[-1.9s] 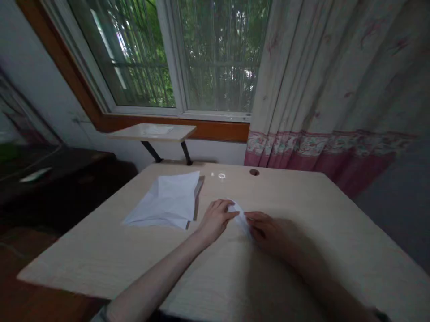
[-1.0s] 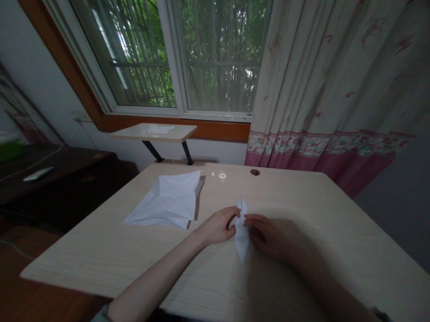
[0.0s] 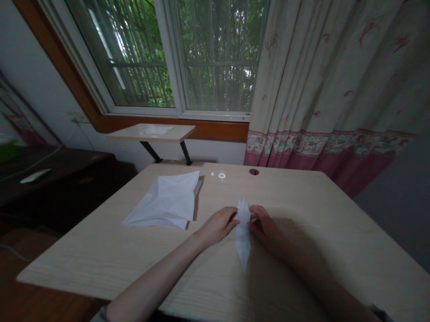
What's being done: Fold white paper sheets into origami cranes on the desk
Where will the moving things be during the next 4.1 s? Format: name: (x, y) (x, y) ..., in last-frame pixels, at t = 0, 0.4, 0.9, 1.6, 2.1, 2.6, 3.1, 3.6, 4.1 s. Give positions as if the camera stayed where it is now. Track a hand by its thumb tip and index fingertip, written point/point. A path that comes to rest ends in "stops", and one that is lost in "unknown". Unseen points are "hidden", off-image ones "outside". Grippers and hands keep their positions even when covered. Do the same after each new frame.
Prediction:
white origami crane: (243, 232) (243, 232) (243, 233) (244, 232) (247, 233) (252, 219) (250, 206) (244, 212) (245, 231)
left hand: (239, 221)/(241, 216) (237, 220)/(244, 209) (239, 223)/(244, 215) (241, 224)/(243, 215) (243, 226)/(242, 216) (239, 219)/(244, 211) (239, 223)/(247, 209) (240, 219)/(242, 211) (235, 220)/(240, 213)
right hand: (254, 224)/(247, 210) (253, 223)/(243, 211) (251, 225)/(241, 211) (251, 220)/(251, 222) (251, 219)/(251, 227) (257, 217)/(252, 214) (262, 218)/(254, 209) (255, 223)/(246, 218) (255, 227)/(243, 223)

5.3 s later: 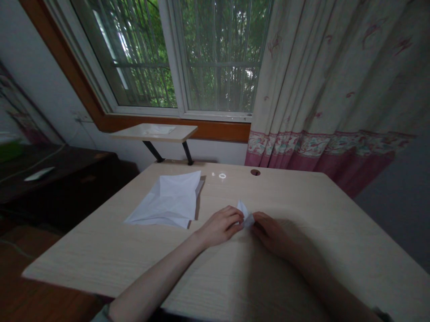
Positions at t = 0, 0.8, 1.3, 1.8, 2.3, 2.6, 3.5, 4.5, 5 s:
left hand: (243, 227)/(244, 227) (239, 220)/(246, 211) (242, 231)/(243, 213) (244, 225)/(242, 211) (244, 225)/(245, 206) (240, 218)/(236, 194) (247, 226)/(242, 213) (248, 228)/(242, 220) (247, 229)/(244, 219)
right hand: (255, 226)/(249, 225) (253, 224)/(243, 211) (252, 225)/(243, 213) (254, 219)/(253, 226) (253, 217)/(255, 224) (253, 219)/(252, 223) (252, 221)/(246, 222) (250, 231)/(244, 227) (249, 232)/(249, 232)

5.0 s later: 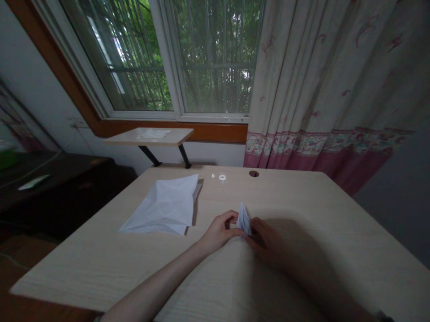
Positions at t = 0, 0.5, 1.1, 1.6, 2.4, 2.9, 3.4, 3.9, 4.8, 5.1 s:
white origami crane: (244, 221) (244, 218) (246, 220) (244, 223) (244, 226) (246, 231) (243, 219) (245, 214) (247, 218) (247, 218)
left hand: (247, 234)/(243, 223) (242, 225)/(236, 212) (241, 222)/(242, 222) (241, 223)/(245, 225) (242, 226)/(239, 231) (234, 228)/(232, 230) (231, 206)/(232, 212) (227, 205)/(226, 206) (229, 209)/(232, 216) (225, 205)/(232, 213)

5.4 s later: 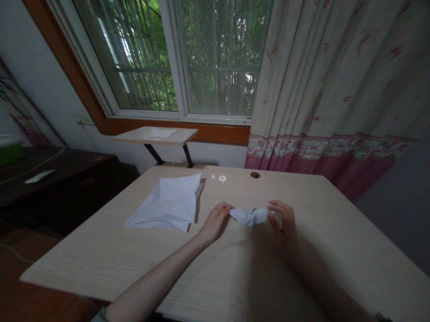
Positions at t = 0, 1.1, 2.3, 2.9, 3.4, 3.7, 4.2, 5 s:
white origami crane: (251, 216) (267, 202) (293, 199) stops
creased white paper sheet: (171, 204) (171, 204) (171, 204) (171, 204) (171, 204) (171, 204) (173, 204) (199, 192)
left hand: (230, 207)/(235, 213) (253, 210)/(254, 219) (276, 194)/(274, 199) (240, 191)/(243, 197) (187, 190)/(191, 190) (161, 193)/(163, 190) (160, 201)/(163, 195) (177, 200)/(184, 198)
right hand: (270, 215)/(269, 209) (277, 203)/(275, 203) (301, 196)/(303, 194) (277, 206)/(277, 199) (247, 215)/(241, 212) (210, 204)/(208, 203) (197, 204)/(198, 208) (219, 199)/(218, 203)

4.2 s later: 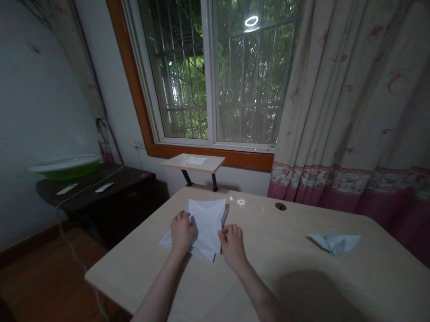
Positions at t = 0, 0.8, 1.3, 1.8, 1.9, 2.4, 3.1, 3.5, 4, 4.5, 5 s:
creased white paper sheet: (200, 227) (226, 218) (260, 241) (272, 257) (273, 258) (270, 256) (270, 258) (271, 259) (272, 260) (272, 264) (272, 266)
left hand: (189, 222)/(191, 216) (205, 223)/(211, 222) (233, 231)/(241, 234) (244, 239)/(250, 236) (246, 239)/(250, 237) (246, 238)/(246, 232) (243, 242)/(234, 210) (250, 244)/(243, 217) (235, 219)/(246, 226) (236, 224)/(251, 232) (250, 241)/(255, 240)
right hand: (222, 230)/(222, 235) (244, 229)/(244, 233) (292, 250)/(294, 255) (301, 264)/(315, 279) (302, 255)/(314, 273) (297, 253)/(297, 245) (300, 260)/(297, 241) (301, 260)/(296, 245) (327, 240)/(297, 230) (299, 257)/(295, 235) (289, 262)/(294, 233)

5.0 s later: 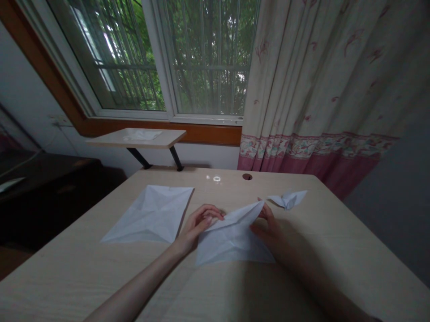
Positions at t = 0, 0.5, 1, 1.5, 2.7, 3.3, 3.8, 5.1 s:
creased white paper sheet: (233, 234) (234, 235) (234, 235) (235, 235) (234, 235) (236, 242) (239, 247) (236, 239)
left hand: (211, 217)/(218, 214) (214, 224)/(219, 217) (215, 224)/(217, 214) (215, 224)/(218, 215) (210, 213)/(212, 213) (206, 222)/(216, 219) (224, 229)/(228, 235) (237, 248)/(238, 222)
right hand: (251, 225)/(256, 200) (253, 224)/(260, 198) (253, 222)/(256, 200) (256, 221)/(256, 209) (264, 216)/(264, 217) (276, 214)/(261, 212) (269, 217)/(254, 229) (243, 247)/(239, 222)

